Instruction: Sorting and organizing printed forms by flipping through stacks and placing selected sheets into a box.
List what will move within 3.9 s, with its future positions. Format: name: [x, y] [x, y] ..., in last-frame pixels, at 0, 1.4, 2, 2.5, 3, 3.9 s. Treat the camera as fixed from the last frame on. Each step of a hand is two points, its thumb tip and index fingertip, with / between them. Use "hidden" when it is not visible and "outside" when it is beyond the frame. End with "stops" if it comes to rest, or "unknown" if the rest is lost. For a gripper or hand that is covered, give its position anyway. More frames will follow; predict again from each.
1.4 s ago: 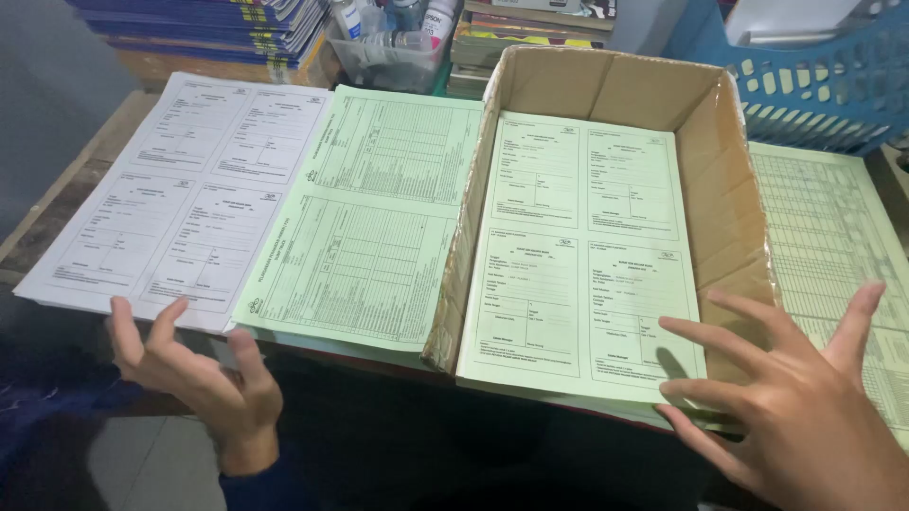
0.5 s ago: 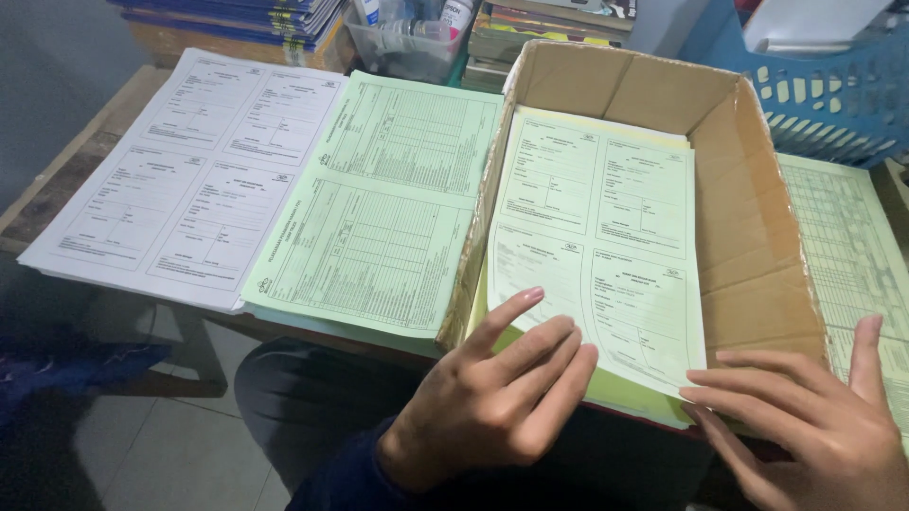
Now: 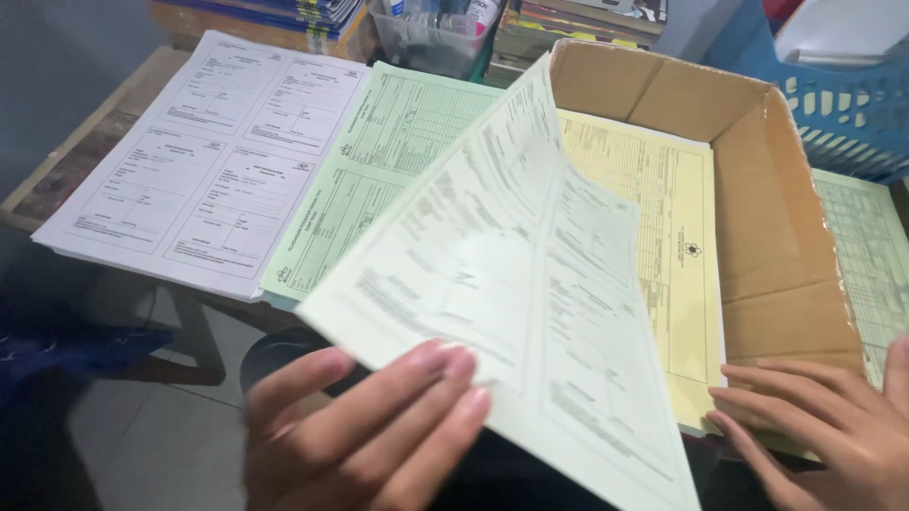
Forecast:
green sheet with four forms: [533, 277] [439, 186] [434, 184] [418, 183] stops
yellow form with round logo: [660, 248] [660, 248] [660, 248] [660, 248] [660, 248] [821, 331]
left hand: [472, 393]/[489, 404] [416, 327]/[411, 271] [418, 308]/[419, 302] [429, 330]/[430, 311] [588, 407]/[608, 380] unknown
right hand: [712, 407]/[717, 401] [439, 93]/[454, 79] [447, 102]/[447, 62] [461, 83]/[460, 42] [631, 359]/[645, 337] outside

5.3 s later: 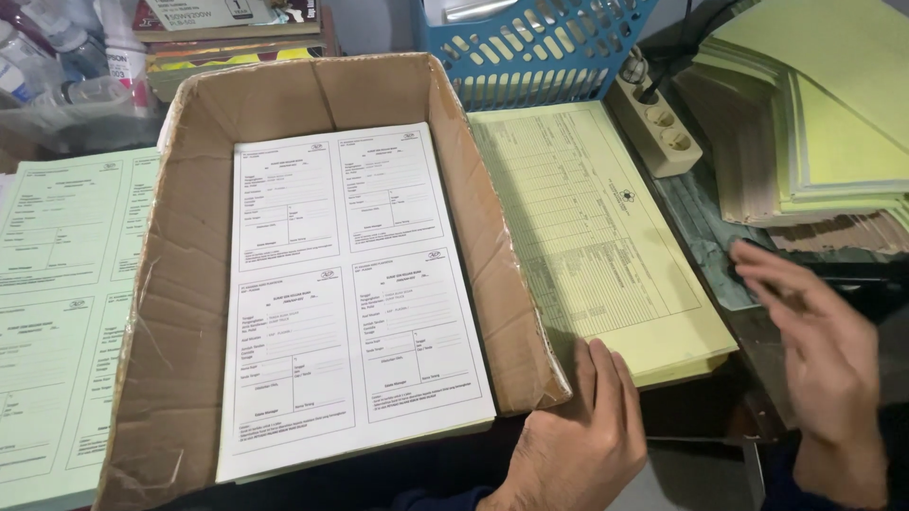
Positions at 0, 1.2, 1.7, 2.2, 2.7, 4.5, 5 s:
yellow form with round logo: [589, 234] [542, 228] [542, 228] [542, 228] [542, 228] hidden hidden
white sheet with four forms: [345, 270] [345, 270] [337, 279] [314, 288] [341, 286] outside outside
left hand: [600, 399]/[612, 354] [544, 478]/[541, 454] [304, 474]/[328, 447] [271, 465]/[279, 462] [325, 475]/[326, 476] outside outside
right hand: [771, 312]/[734, 274] [534, 141]/[514, 102] [495, 394]/[450, 327] [464, 391]/[445, 332] [459, 391]/[443, 336] unknown

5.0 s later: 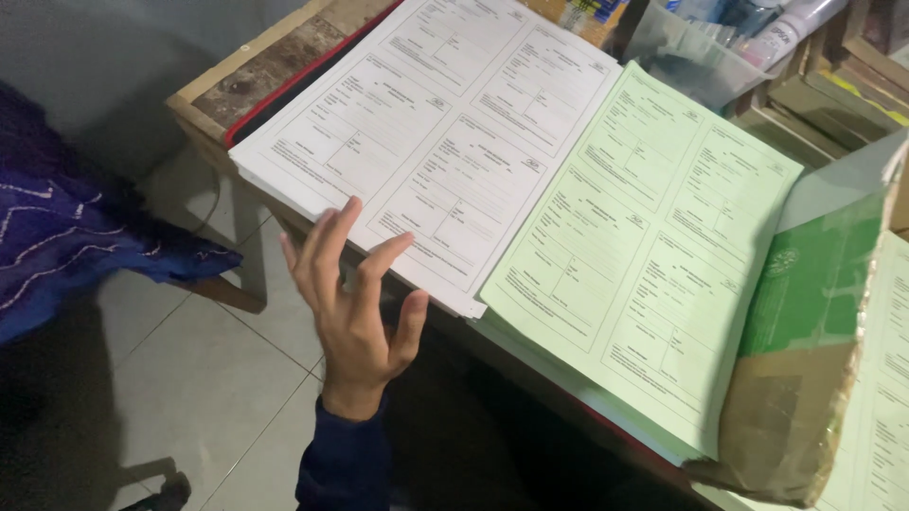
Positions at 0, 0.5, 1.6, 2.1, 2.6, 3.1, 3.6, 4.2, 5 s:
green sheet with four forms: [878, 383] [878, 383] [828, 391] [713, 274] [665, 237] [643, 240] stops
yellow form with two tables: hidden hidden [896, 415] [896, 415] [896, 415] [896, 415] [896, 415] [896, 415] outside
left hand: [422, 293]/[408, 241] outside outside [607, 359]/[616, 362] [609, 368]/[613, 363] [584, 399]/[622, 383] [655, 435]/[665, 411] outside outside

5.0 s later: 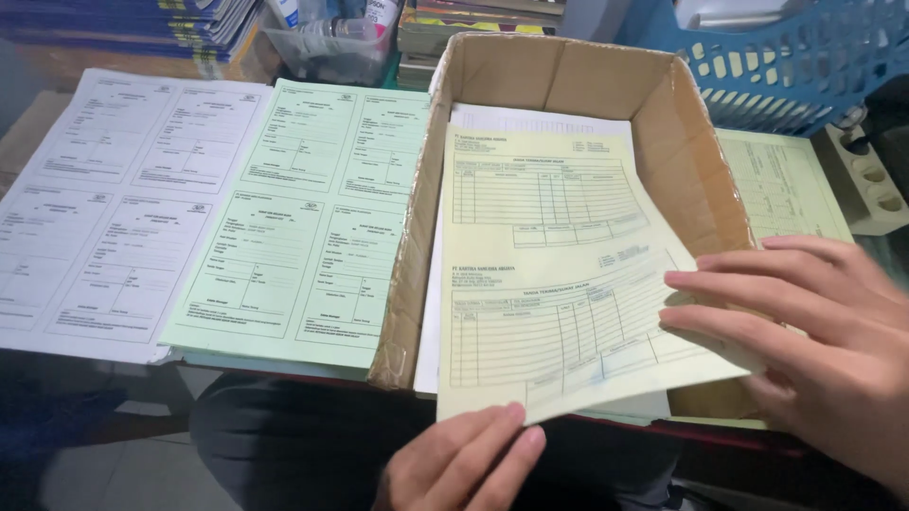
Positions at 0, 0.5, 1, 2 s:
yellow form with two tables: [561, 263] [819, 265] [821, 279] [801, 279]
left hand: [525, 439]/[540, 432] [822, 475]/[828, 472] outside/[902, 432] [838, 431]/[836, 401]

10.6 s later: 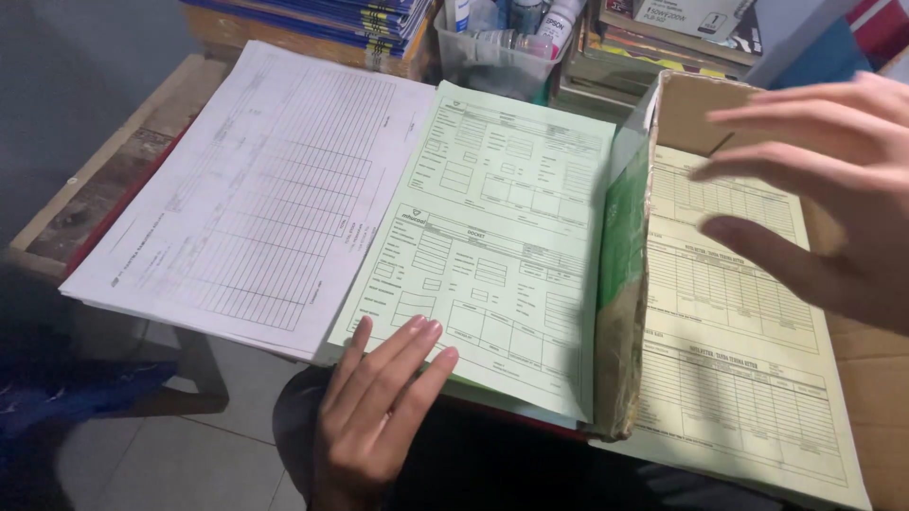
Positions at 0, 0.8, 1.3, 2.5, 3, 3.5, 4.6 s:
yellow form with three tables: [739, 312] [739, 312] [739, 312] [818, 322] outside outside outside
left hand: [436, 377]/[459, 355] [522, 397]/[510, 338] outside outside/[847, 495] outside outside outside
right hand: [701, 231]/[701, 179] [535, 132]/[539, 107] [641, 173]/[628, 98] outside unknown

